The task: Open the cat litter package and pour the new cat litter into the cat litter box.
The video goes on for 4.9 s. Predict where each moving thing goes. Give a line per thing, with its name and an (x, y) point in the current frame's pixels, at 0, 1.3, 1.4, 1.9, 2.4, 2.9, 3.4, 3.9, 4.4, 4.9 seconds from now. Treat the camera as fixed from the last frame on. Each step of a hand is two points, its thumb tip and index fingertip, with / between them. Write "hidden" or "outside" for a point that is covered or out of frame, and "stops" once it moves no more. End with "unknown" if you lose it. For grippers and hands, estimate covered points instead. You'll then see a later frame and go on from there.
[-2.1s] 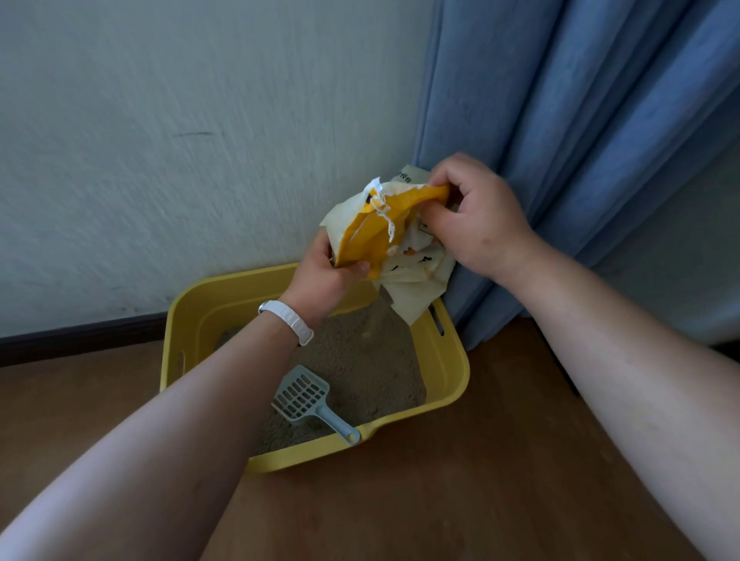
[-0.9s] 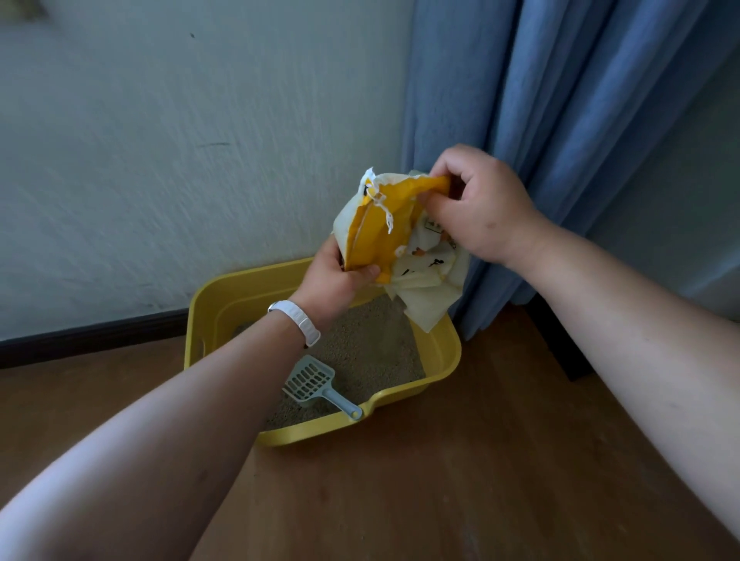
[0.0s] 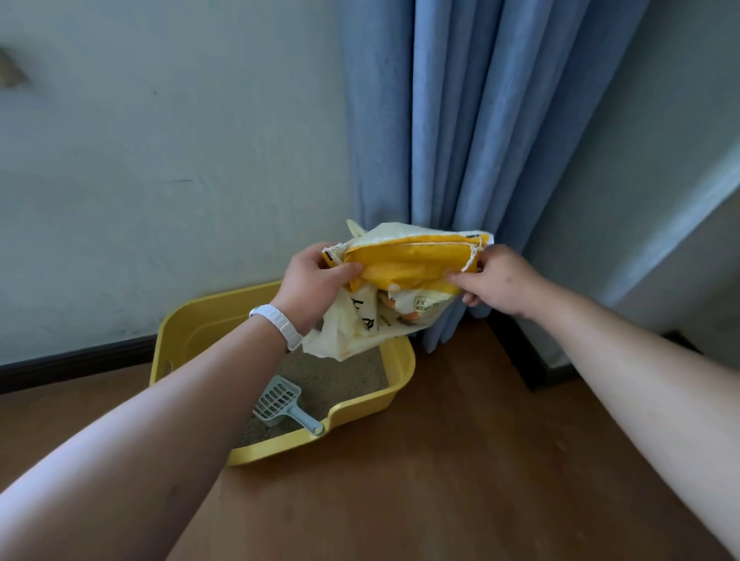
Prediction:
cream and yellow cat litter bag: (387, 291) (419, 338) (417, 334) (408, 330) (423, 322) (442, 310) (452, 306) (474, 228) (339, 152) (73, 228)
left hand: (360, 263)/(354, 251) (394, 258)/(403, 248) (394, 253)/(400, 236) (405, 236)/(407, 236) (414, 221)/(414, 223) (429, 260)/(410, 205) (380, 268)/(372, 272) (395, 152)/(381, 161) outside outside
right hand: (445, 272)/(450, 274) (467, 306)/(465, 295) (468, 298)/(469, 279) (399, 280)/(411, 238) (418, 241)/(429, 250) (505, 210)/(511, 227) (552, 211)/(557, 229) (626, 87)/(629, 124) outside outside/(23, 66)

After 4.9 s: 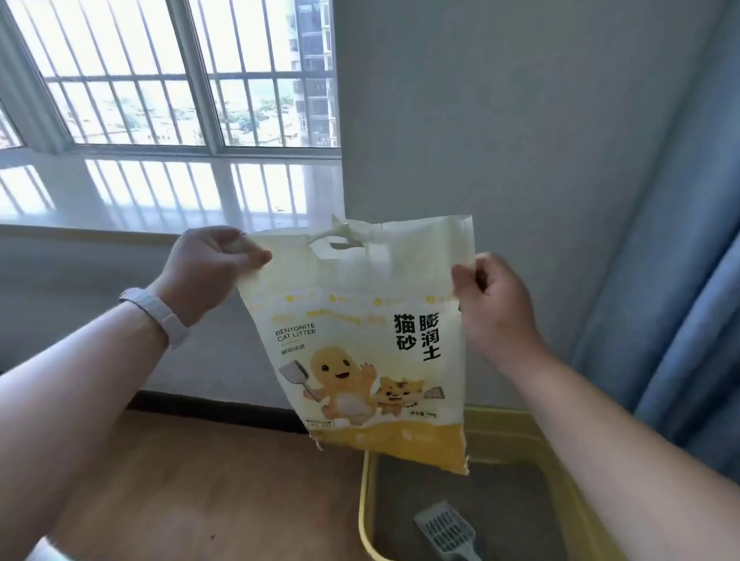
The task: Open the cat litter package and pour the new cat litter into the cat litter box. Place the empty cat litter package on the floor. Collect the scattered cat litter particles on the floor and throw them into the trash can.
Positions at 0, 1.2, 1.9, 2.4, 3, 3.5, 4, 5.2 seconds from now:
cream and yellow cat litter bag: (370, 341) (261, 387) (244, 385) (244, 385) (244, 385) (244, 385) hidden hidden
left hand: (277, 254)/(261, 255) (205, 327)/(202, 317) (343, 419)/(339, 382) (468, 521)/(444, 479) outside outside outside outside
right hand: (455, 265)/(464, 287) (303, 346)/(307, 343) (399, 427)/(395, 400) (504, 509)/(483, 480) outside outside outside outside

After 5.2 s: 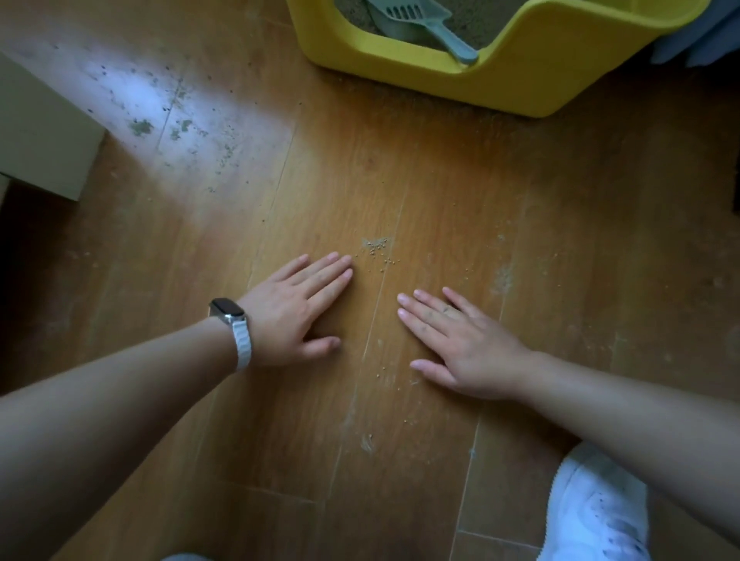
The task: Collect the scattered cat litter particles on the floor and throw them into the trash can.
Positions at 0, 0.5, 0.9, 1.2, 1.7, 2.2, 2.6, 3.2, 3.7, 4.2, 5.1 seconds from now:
left hand: (341, 338)/(350, 265) (379, 335)/(372, 265) (359, 322)/(342, 254) (385, 315)/(370, 250) (376, 338)/(367, 273) (380, 297)/(364, 232) (384, 283)/(378, 214) (377, 317)/(365, 255) (377, 309)/(367, 249) (354, 231)/(358, 225) (307, 205)/(346, 208)
right hand: (413, 359)/(404, 306) (388, 313)/(384, 257) (387, 336)/(380, 284) (390, 306)/(393, 252) (387, 317)/(401, 263) (396, 283)/(411, 231) (405, 314)/(406, 266) (392, 289)/(398, 241) (393, 280)/(385, 232) (386, 253)/(388, 239) (384, 249)/(388, 251)

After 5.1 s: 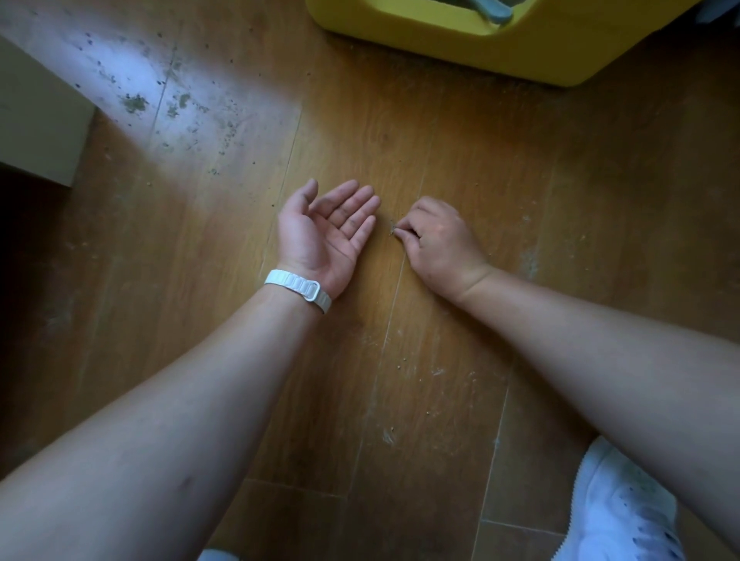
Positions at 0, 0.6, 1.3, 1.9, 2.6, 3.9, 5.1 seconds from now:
small bunch of cat litter granules: (393, 230) (384, 227) (396, 227) (396, 227) (338, 258) (334, 255) (327, 265)
left hand: (320, 186)/(361, 188) (321, 189)/(366, 195) (307, 199)/(354, 197) (321, 199)/(367, 201) (309, 204)/(376, 208) (304, 200)/(365, 207) (293, 210)/(355, 216)
right hand: (402, 232)/(406, 234) (387, 221)/(391, 225) (410, 228)/(413, 224) (408, 226)/(410, 232) (343, 254)/(350, 259) (395, 224)/(395, 226) (370, 239)/(368, 236)

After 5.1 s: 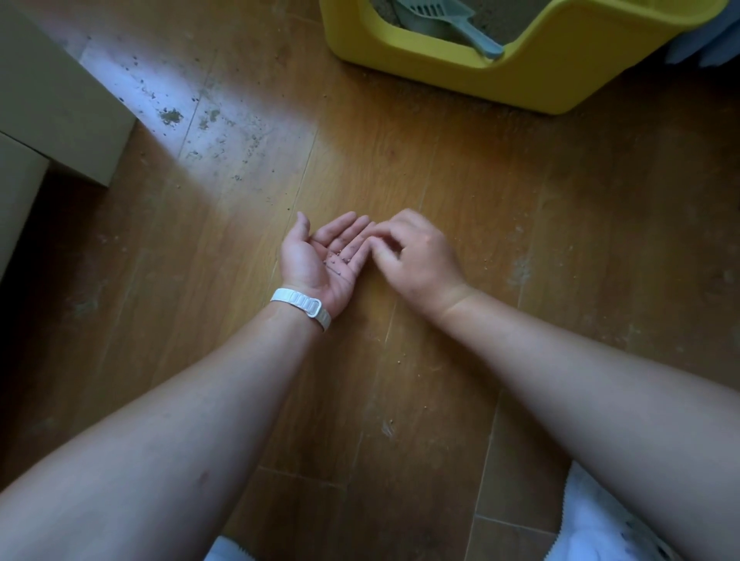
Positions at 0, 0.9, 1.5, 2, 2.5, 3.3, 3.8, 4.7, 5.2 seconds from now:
small bunch of cat litter granules: (335, 265) (344, 256) (351, 262) (343, 266) (353, 263) (348, 268) (343, 261) (353, 254) (346, 250)
left hand: (307, 212)/(362, 220) (319, 205)/(373, 214) (331, 212)/(387, 219) (317, 216)/(367, 220) (330, 213)/(379, 220) (322, 213)/(376, 224) (315, 209)/(372, 219) (322, 201)/(377, 211) (316, 203)/(371, 209)
right hand: (375, 241)/(373, 239) (407, 229)/(408, 233) (358, 252)/(359, 257) (415, 237)/(419, 233) (414, 234)/(416, 237) (363, 260)/(367, 259) (405, 231)/(410, 223) (399, 232)/(401, 235) (417, 224)/(418, 220)

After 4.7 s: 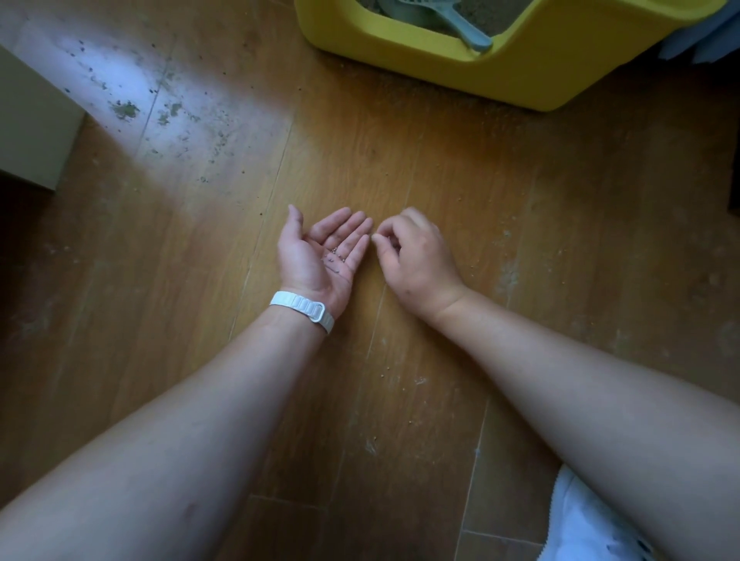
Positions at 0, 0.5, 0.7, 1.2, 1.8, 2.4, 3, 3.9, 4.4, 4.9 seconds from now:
small bunch of cat litter granules: (332, 261) (325, 257) (329, 256) (331, 258) (330, 259) (317, 262) (321, 264) (321, 263) (324, 259) (323, 276)
right hand: (380, 238)/(383, 240) (400, 229)/(401, 224) (395, 231)/(395, 228) (393, 230)/(393, 230) (382, 231)/(380, 224) (381, 229)/(386, 235) (367, 238)/(368, 243) (388, 230)/(390, 229) (391, 226)/(393, 231) (327, 274)/(328, 271)

